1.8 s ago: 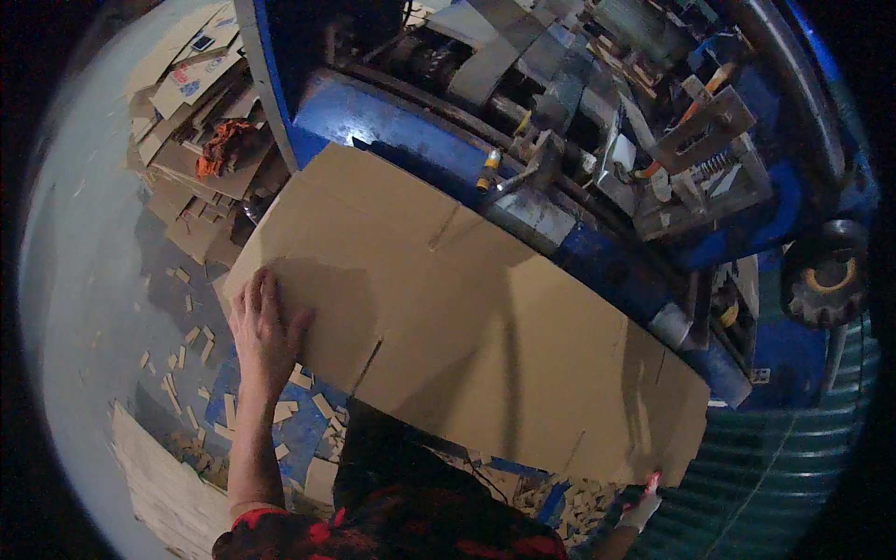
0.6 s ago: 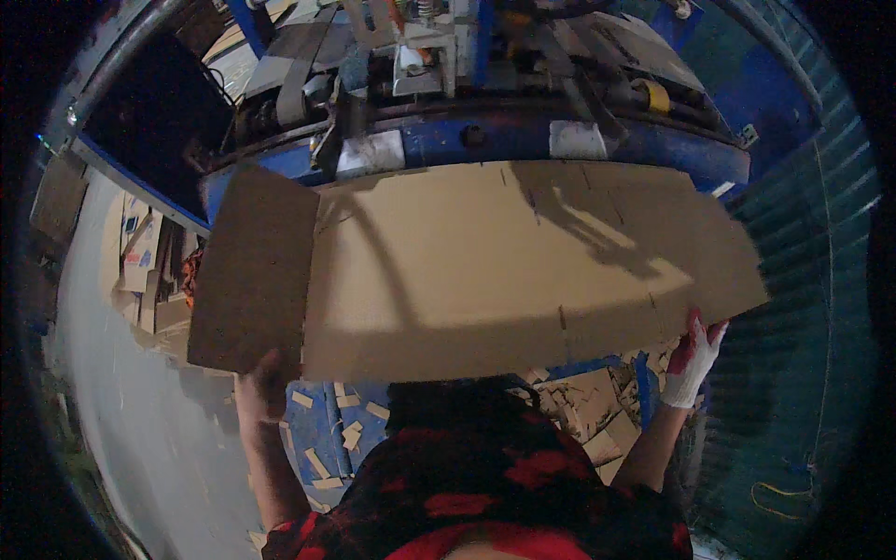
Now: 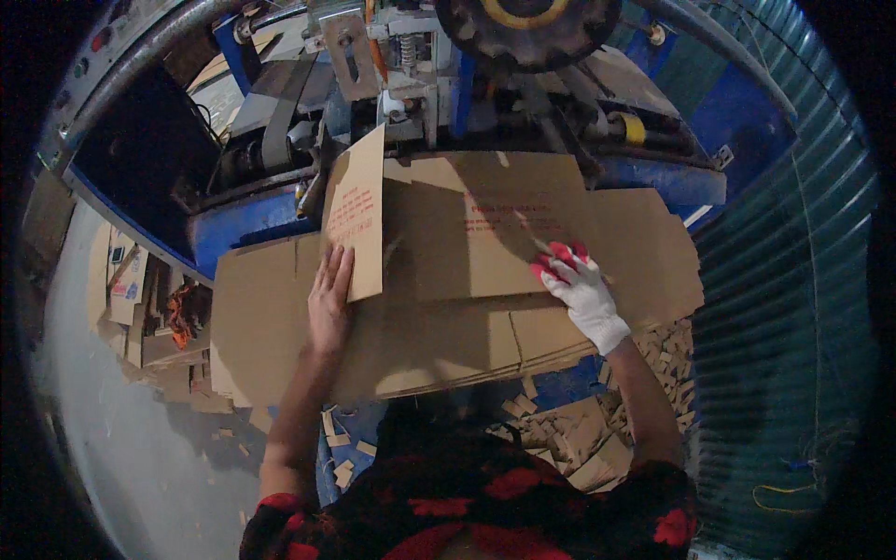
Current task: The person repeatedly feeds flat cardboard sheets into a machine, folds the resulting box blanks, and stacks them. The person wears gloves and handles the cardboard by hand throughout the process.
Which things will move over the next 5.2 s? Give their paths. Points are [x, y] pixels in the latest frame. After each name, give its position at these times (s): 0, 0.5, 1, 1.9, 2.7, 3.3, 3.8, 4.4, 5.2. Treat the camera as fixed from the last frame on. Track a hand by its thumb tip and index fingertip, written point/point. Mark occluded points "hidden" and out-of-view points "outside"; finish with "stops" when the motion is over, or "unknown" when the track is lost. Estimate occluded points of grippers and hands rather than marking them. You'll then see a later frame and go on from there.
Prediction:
brown cardboard box blank: [455, 228] [437, 154] hidden hidden hidden hidden hidden hidden hidden
brown cardboard box blank: [455, 333] [455, 333] [382, 291] [437, 334] [432, 209] [376, 105] hidden hidden hidden
brown cardboard box blank: hidden hidden hidden hidden [429, 304] [429, 304] [428, 304] [463, 311] [459, 234]
left hand: [342, 284]/[347, 249] [367, 180]/[364, 138] [278, 333]/[256, 315] [315, 421]/[272, 366] [368, 266]/[376, 237] [391, 149]/[392, 116] [278, 367]/[243, 354] [257, 384]/[216, 367] [356, 287]/[364, 261]
right hand: [569, 291]/[545, 276] [550, 164]/[539, 148] [599, 250]/[612, 221] [581, 388]/[585, 358] [559, 271]/[537, 256] [547, 140]/[544, 122] [606, 325]/[623, 290] [672, 340]/[707, 330] [569, 285]/[544, 268]

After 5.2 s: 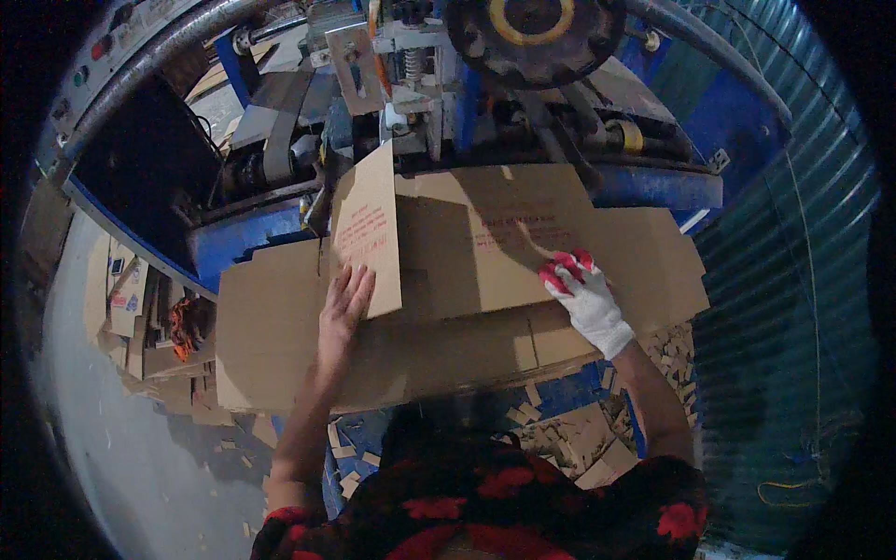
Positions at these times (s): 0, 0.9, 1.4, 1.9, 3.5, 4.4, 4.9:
brown cardboard box blank: [462, 343] [442, 305] [483, 328] [465, 320] hidden hidden hidden
brown cardboard box blank: hidden hidden hidden hidden [450, 335] [425, 357] [465, 237]
left hand: [362, 299]/[370, 273] [274, 368]/[242, 355] [284, 381]/[245, 366] [350, 375]/[353, 341] [261, 395]/[224, 388] [251, 415]/[247, 401] [365, 285]/[369, 252]
right hand: [572, 292]/[547, 277] [622, 292]/[661, 263] [690, 363]/[689, 351] [568, 366]/[551, 348] [671, 361]/[672, 355] [578, 406]/[554, 383] [553, 283]/[533, 263]

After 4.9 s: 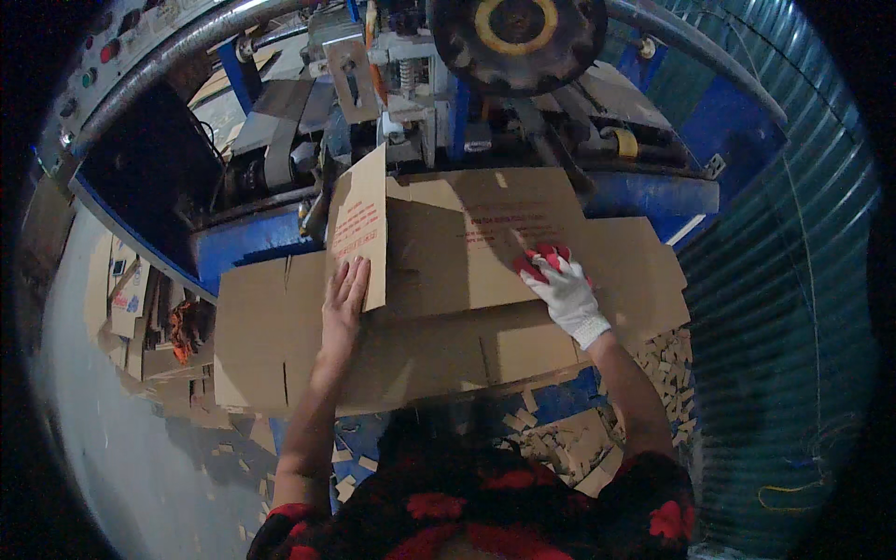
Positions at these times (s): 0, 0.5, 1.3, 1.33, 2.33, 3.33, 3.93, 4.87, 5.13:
brown cardboard box blank: [459, 244] [431, 155] hidden hidden hidden hidden hidden hidden hidden
brown cardboard box blank: [455, 343] [455, 343] [429, 347] [428, 349] [443, 280] [341, 112] hidden hidden hidden
left hand: [362, 289]/[366, 257] [385, 182]/[382, 147] [263, 407]/[230, 404] [262, 407]/[229, 405] [359, 344]/[361, 313] [376, 203]/[374, 169] [219, 383]/[202, 370] [140, 79]/[118, 61] [116, 104]/[102, 89]
right hand: [546, 288]/[526, 269] [517, 178]/[512, 163] [648, 365]/[682, 352] [657, 367]/[687, 360] [551, 332]/[533, 316] [531, 186]/[533, 168] [644, 322]/[650, 318] [594, 282]/[620, 276] [617, 300]/[642, 298]

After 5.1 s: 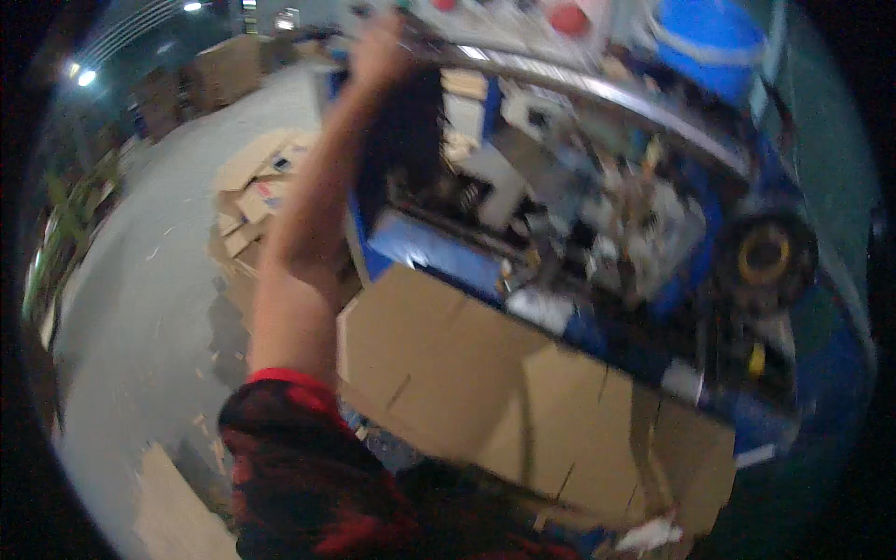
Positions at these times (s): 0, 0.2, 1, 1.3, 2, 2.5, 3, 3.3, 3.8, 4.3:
brown cardboard box blank: [525, 399] [525, 399] [554, 413] [542, 400] [541, 383] [544, 385] [536, 388] [534, 413] [541, 427] [586, 368]
left hand: [400, 47]/[393, 22] [380, 24]/[382, 3] [374, 191]/[376, 161] [345, 354]/[317, 327] [345, 339]/[311, 319] [330, 327]/[318, 333] [344, 339]/[344, 325] [347, 367]/[348, 351] [432, 440]/[455, 411] [511, 362]/[536, 336]
right hand: [673, 485]/[690, 494] [671, 512]/[679, 528] [673, 502]/[683, 528] [672, 507]/[682, 527] [673, 508]/[690, 515] [665, 506]/[686, 518] [673, 513]/[694, 512] [687, 530]/[689, 518] [582, 541]/[593, 514] [646, 451]/[641, 428]

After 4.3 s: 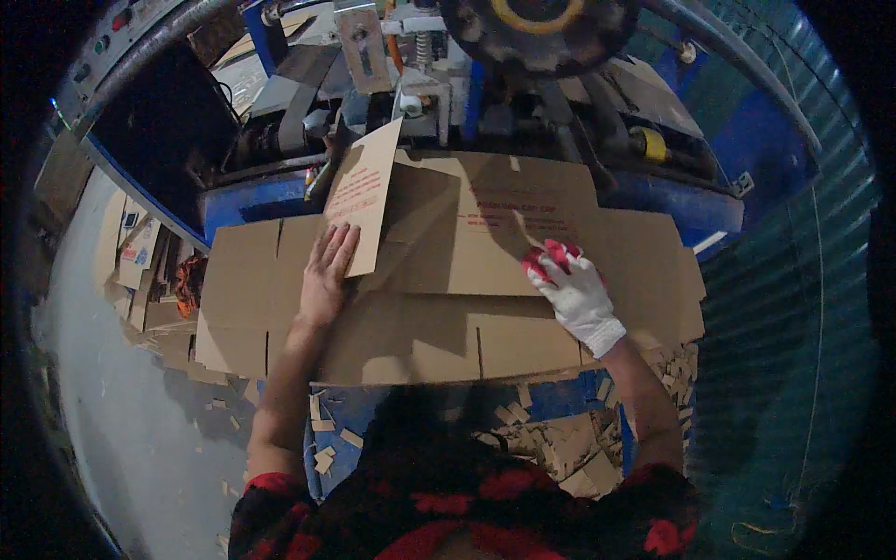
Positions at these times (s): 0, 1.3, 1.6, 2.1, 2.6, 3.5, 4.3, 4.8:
brown cardboard box blank: [455, 325] [391, 317] [405, 331] [461, 333] [504, 334] [471, 353] [451, 182] [375, 76]
left hand: [354, 264]/[361, 226] [253, 363]/[217, 353] [248, 372]/[208, 365] [262, 366]/[239, 356] [236, 371]/[216, 361] [216, 372]/[215, 352] [367, 219]/[373, 184] [362, 206]/[369, 173]
right hand: [559, 285]/[536, 264] [653, 354]/[681, 335] [670, 371]/[677, 361] [661, 353]/[688, 358] [651, 359]/[680, 374] [676, 380]/[709, 374] [561, 231]/[534, 209] [558, 172]/[558, 147]

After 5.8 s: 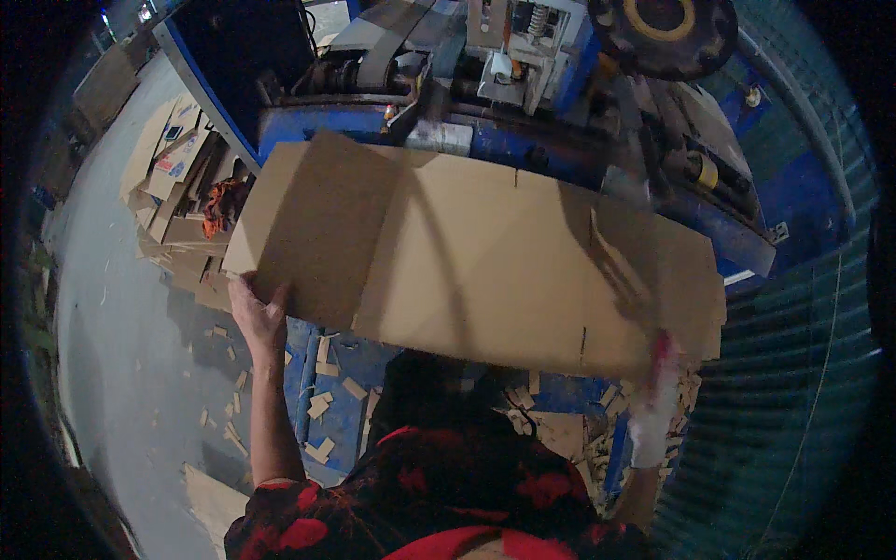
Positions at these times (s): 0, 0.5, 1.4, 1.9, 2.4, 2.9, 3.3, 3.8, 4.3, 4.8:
brown cardboard box blank: [490, 266] [510, 260] [526, 137] [439, 25] hidden hidden hidden hidden hidden hidden
brown cardboard box blank: hidden hidden [469, 269] [469, 269] [468, 272] [462, 260] [478, 263] [512, 229] [510, 233] [518, 236]
left hand: [277, 287]/[253, 270] [397, 284]/[408, 234] [446, 142]/[460, 113] [352, 192]/[351, 171] [288, 290]/[240, 268] [280, 278]/[229, 259] [245, 269]/[216, 255] [405, 257]/[413, 211] [486, 273]/[451, 225] [470, 278]/[452, 252]
right hand: [637, 384]/[661, 356] [610, 356]/[604, 325] [615, 199]/[613, 178] [653, 220]/[658, 191] [694, 366]/[708, 379] [739, 355]/[759, 360] [669, 357]/[689, 341] [615, 315]/[600, 291] [625, 319]/[609, 294] [621, 310]/[609, 291]

